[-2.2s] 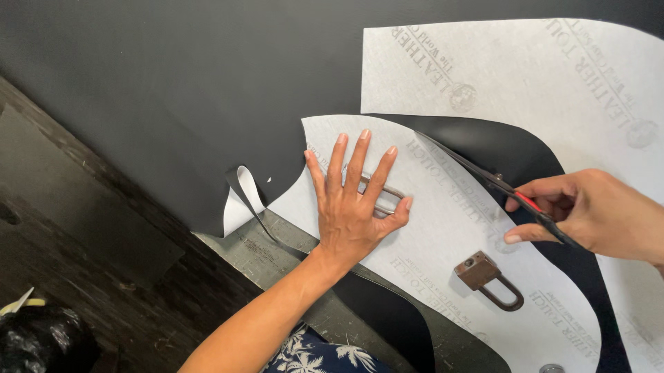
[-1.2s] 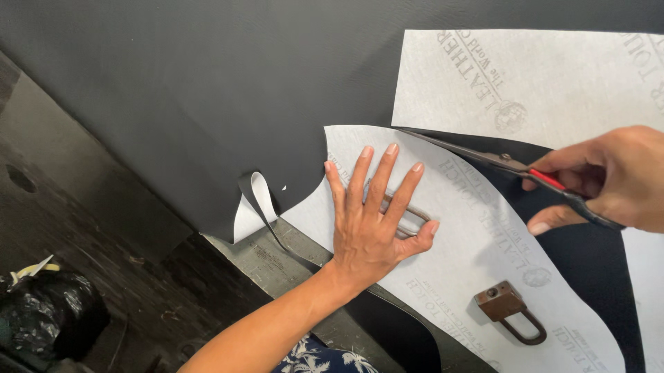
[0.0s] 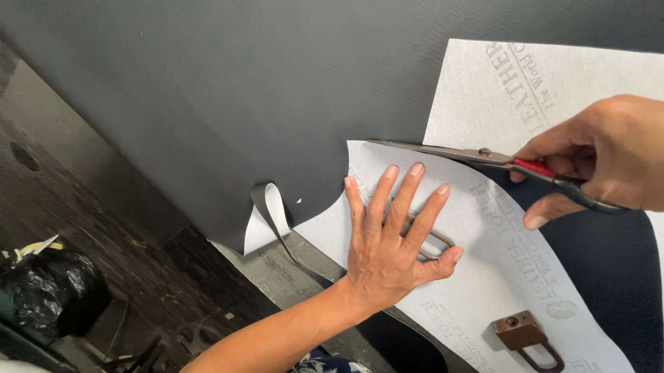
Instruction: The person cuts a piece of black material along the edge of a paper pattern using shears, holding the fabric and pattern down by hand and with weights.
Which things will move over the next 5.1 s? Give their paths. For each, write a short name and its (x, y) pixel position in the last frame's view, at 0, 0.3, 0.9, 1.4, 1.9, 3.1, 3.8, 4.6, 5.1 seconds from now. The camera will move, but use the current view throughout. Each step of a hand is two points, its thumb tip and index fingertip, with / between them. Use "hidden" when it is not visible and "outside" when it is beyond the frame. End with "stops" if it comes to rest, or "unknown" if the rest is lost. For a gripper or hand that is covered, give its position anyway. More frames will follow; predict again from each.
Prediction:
red and black handled shears: (503, 162) (486, 157) (472, 152) outside outside hidden outside outside outside
rusty brown padlock: (526, 339) (526, 339) (526, 339) (526, 339) (526, 339) (526, 339) (526, 339) (526, 339) (592, 370)
shiny silver padlock: (427, 239) (427, 239) (427, 239) (428, 259) (447, 303) (455, 356) stops
thin black and white offcut strip: (275, 228) (275, 228) (275, 228) (275, 228) (275, 228) (349, 227) (353, 240) (358, 226) (358, 226)
left hand: (463, 250)/(446, 190) (463, 253)/(442, 192) (462, 254)/(445, 197) (456, 268)/(452, 224) (465, 309)/(462, 288) (354, 268)/(339, 241) (332, 285)/(323, 271) (414, 282)/(420, 263) (578, 368)/(617, 355)
right hand: (537, 228)/(531, 185) (536, 220)/(531, 176) (521, 211)/(521, 167) outside/(557, 344) outside unknown

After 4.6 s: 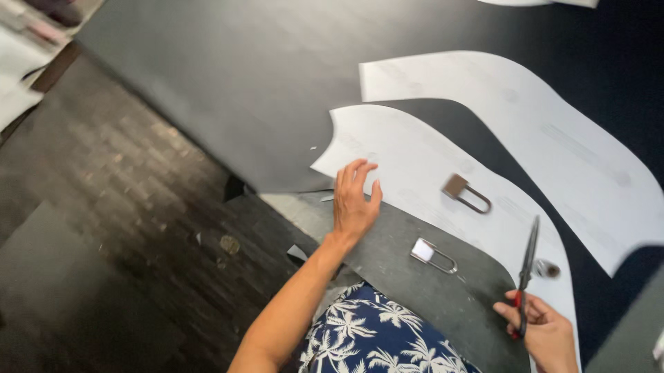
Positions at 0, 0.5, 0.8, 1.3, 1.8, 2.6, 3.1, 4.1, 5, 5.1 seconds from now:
red and black handled shears: (525, 279) outside outside outside outside stops
rusty brown padlock: (464, 193) (510, 211) (515, 257) (500, 288) (503, 299) stops
narrow steel socket: (547, 269) (547, 269) (547, 269) (547, 269) (547, 269) (510, 316) hidden hidden (593, 357) (593, 357)
wide steel socket: (568, 354) (568, 354) (568, 354) (568, 354) (577, 340) (591, 368) outside stops
curved white pattern piece with black underside: (472, 197) (472, 197) (472, 197) (472, 197) (441, 170) (462, 195) (527, 275) outside outside outside
left hand: (376, 185)/(373, 168) (498, 216)/(508, 194) (501, 258)/(506, 246) (483, 274)/(486, 268) (352, 153)/(341, 148) (379, 129)/(368, 123) (576, 345)/(599, 293) outside (481, 215)/(480, 205) (471, 201)/(471, 192)
right hand: (497, 310)/(504, 298) outside outside outside (532, 331)/(573, 309) (498, 317)/(509, 298) outside/(558, 367) outside outside outside

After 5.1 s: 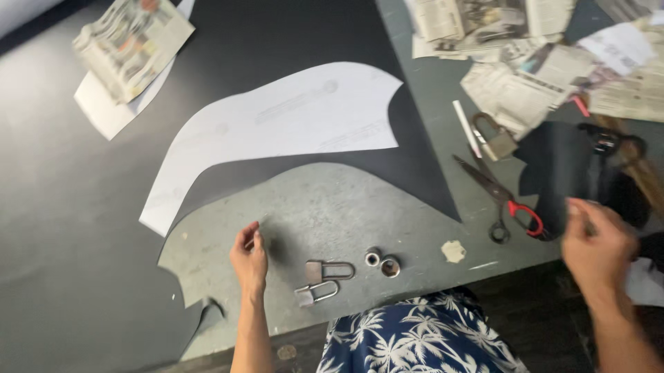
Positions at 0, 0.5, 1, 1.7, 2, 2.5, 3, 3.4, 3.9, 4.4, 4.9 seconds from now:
curved white pattern piece: (259, 123) (268, 112) (273, 106) (272, 103) (273, 103) (271, 114) (272, 107) (276, 106) (271, 115) (272, 111) (273, 105)
left hand: (258, 229)/(257, 221) (229, 184)/(212, 173) (231, 172)/(215, 158) (233, 171)/(219, 155) (235, 171)/(222, 156) (233, 176)/(221, 163) (233, 174)/(221, 160) (232, 174)/(221, 161) (236, 176)/(225, 164) (238, 174)/(226, 160) (238, 171)/(228, 157)
right hand: (583, 215)/(580, 211) (411, 140)/(410, 121) (405, 149)/(407, 127) (404, 146)/(402, 131) (408, 149)/(406, 134) (407, 155)/(406, 143) (402, 153)/(400, 136) (402, 155)/(401, 138) (403, 158)/(400, 144) (404, 159)/(402, 143) (404, 154)/(403, 138)

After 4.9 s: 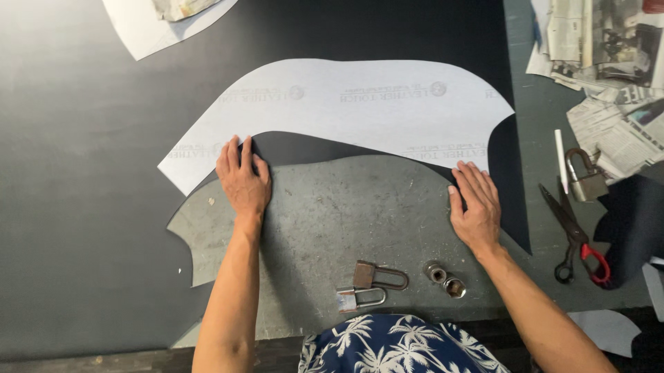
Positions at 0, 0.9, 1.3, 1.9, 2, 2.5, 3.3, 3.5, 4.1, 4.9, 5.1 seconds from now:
rusty brown padlock: (378, 277) (378, 277) (386, 275) (371, 248) (348, 205) (338, 71) (324, 79) stops
shiny silver padlock: (359, 298) (359, 298) (359, 298) (359, 298) (359, 298) (359, 298) (360, 290) (350, 293) (179, 148) stops
large brass-grey padlock: (586, 177) (586, 177) (602, 173) (582, 149) (544, 132) (452, 117) (445, 120) stops
narrow steel socket: (436, 273) (436, 273) (436, 273) (436, 273) (436, 273) (436, 273) (422, 268) (405, 265) (406, 270) (233, 98) (233, 109)
left hand: (256, 158)/(247, 139) (268, 170)/(259, 149) (366, 290)/(385, 269) (355, 262)/(373, 232) (344, 220)/(359, 186) (328, 84)/(337, 48) (351, 285)/(354, 281) (341, 290)/(344, 277) (183, 161)/(167, 138) (195, 158)/(162, 138) (190, 160)/(162, 142)
right hand: (453, 189)/(455, 171) (472, 185)/(475, 168) (593, 187)/(608, 171) (564, 162)/(583, 148) (531, 148)/(549, 126) (448, 130)/(453, 96) (415, 282)/(404, 263) (405, 277)/(396, 251) (409, 277)/(399, 252) (244, 113)/(226, 87) (284, 111)/(273, 72)

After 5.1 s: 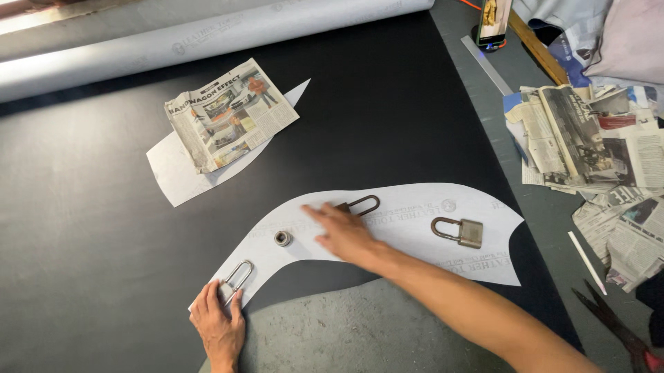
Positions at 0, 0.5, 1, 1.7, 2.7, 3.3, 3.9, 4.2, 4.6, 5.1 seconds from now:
red and black handled shears: (626, 335) (626, 335) (626, 335) (651, 359) (615, 369) (630, 341) (645, 337) (641, 323) (644, 295) (632, 289)
shiny silver padlock: (232, 285) (232, 283) (226, 299) stops
wide steel socket: hidden (409, 218) (418, 230) stops
left hand: (238, 293)/(214, 280) (238, 293)/(207, 282) (380, 345)/(370, 324) (452, 365)/(448, 343) (518, 330)/(491, 298) (523, 329)/(496, 299) (527, 324)/(499, 297) (541, 330)/(496, 293) (548, 332)/(500, 287) (549, 334)/(500, 288)
right hand: (322, 240)/(310, 210) (420, 237)/(420, 205) (621, 346)/(632, 339) outside/(598, 353) outside outside/(596, 366) outside outside/(638, 357) (663, 355)/(636, 332) (655, 345)/(626, 325)

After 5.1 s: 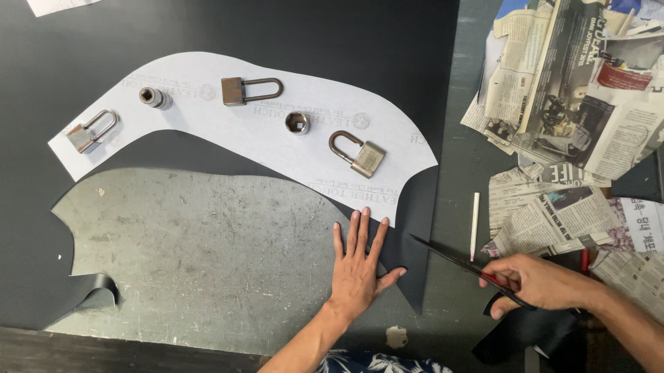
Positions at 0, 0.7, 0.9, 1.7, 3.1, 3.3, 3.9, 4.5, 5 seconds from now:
red and black handled shears: (475, 271) (474, 277) (472, 277) (464, 275) (462, 277) (460, 285) (436, 319) (411, 351) (398, 321)
left hand: (405, 274)/(383, 220) (405, 278)/(391, 228) (406, 278)/(382, 225) (408, 281)/(386, 229) (410, 280)/(385, 225) (409, 280)/(385, 225) (380, 239)/(388, 221) stops
right hand: (489, 316)/(486, 291) (487, 320)/(483, 297) (487, 321)/(482, 296) (475, 315)/(482, 299) (470, 315)/(469, 301) (473, 326)/(467, 311) (439, 362)/(433, 345) outside/(406, 372) (379, 353)/(383, 343)

